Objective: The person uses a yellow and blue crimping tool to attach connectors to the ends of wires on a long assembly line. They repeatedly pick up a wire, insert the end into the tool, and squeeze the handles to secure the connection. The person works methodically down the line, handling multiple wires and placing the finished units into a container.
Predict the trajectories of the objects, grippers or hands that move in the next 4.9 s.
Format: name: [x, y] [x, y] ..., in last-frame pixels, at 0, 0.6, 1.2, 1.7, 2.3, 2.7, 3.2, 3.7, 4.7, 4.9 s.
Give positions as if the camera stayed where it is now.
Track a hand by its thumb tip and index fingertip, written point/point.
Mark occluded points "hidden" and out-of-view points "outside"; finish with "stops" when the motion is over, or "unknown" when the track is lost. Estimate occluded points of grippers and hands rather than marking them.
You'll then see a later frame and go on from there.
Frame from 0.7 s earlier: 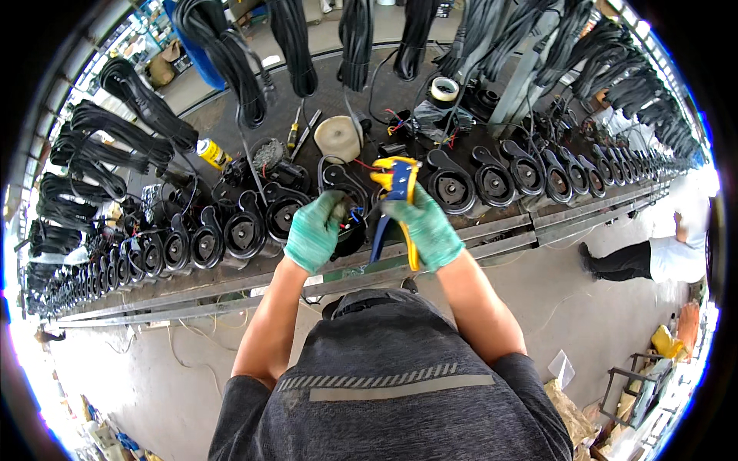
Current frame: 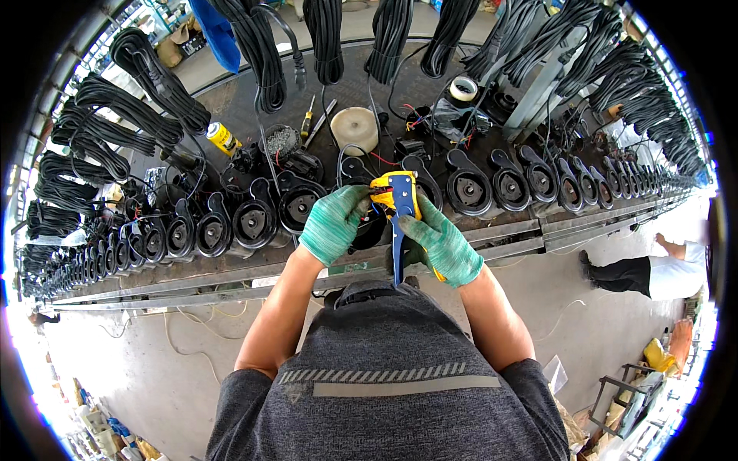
yellow and blue crimping tool: [402, 210] [418, 203] [504, 246] [517, 261] [525, 241] [496, 239] [462, 227] [458, 219] [457, 214] [480, 209]
black motor with colored wires: [364, 227] [365, 221] [301, 163] stops
black motor with colored wires: [411, 150] [411, 150] [411, 150] [409, 151] [419, 131] [399, 152] [378, 163] [379, 165] [378, 165] [371, 161]
left hand: [366, 202]/[367, 189] [365, 193]/[365, 184] [325, 121]/[328, 118] [379, 156]/[383, 152] [400, 130]/[396, 127] [412, 165]/[421, 169] [420, 196]/[420, 186] [427, 198]/[428, 187] [422, 200]/[426, 189] [419, 176]/[420, 171]
right hand: [401, 220]/[395, 198] [421, 210]/[413, 189] [510, 245]/[500, 237] [522, 261]/[514, 254] [528, 245]/[518, 236] [498, 241]/[490, 227] [457, 250]/[459, 214] [452, 239]/[456, 204] [452, 221]/[452, 201] [480, 215]/[477, 194]

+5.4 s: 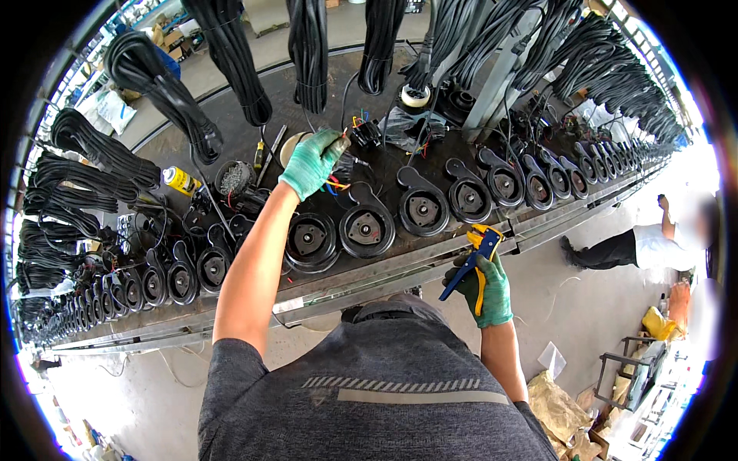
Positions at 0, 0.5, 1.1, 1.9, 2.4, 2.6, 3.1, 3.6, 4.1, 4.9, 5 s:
yellow and blue crimping tool: [479, 256] [505, 248] [502, 245] [409, 214] [407, 216] [434, 219] [429, 240] [428, 240] [462, 212] [522, 252] [523, 254]
black motor with colored wires: [339, 169] hidden hidden [324, 192] [324, 192] [324, 192] [324, 192] [324, 192] [324, 192] hidden hidden
black motor with colored wires: [366, 134] [364, 132] [351, 125] [366, 235] [375, 238] [362, 222] [380, 238] [380, 239] [380, 233] hidden hidden
left hand: [345, 146]/[344, 145] [358, 136]/[355, 129] [355, 157]/[348, 147] [363, 241]/[358, 230] [372, 235]/[375, 231] [373, 232]/[374, 225] [385, 239]/[385, 228] [388, 244]/[387, 230] [378, 213]/[377, 209] [394, 139]/[387, 136] [415, 137]/[410, 136]
right hand: [482, 257]/[474, 244] [507, 250]/[500, 242] [495, 253]/[491, 242] [389, 226]/[394, 204] [392, 225]/[393, 210] [427, 223]/[416, 214] [437, 245]/[412, 240] [433, 245]/[416, 233] [465, 224]/[447, 208] [527, 253]/[514, 250] [528, 255]/[515, 253]

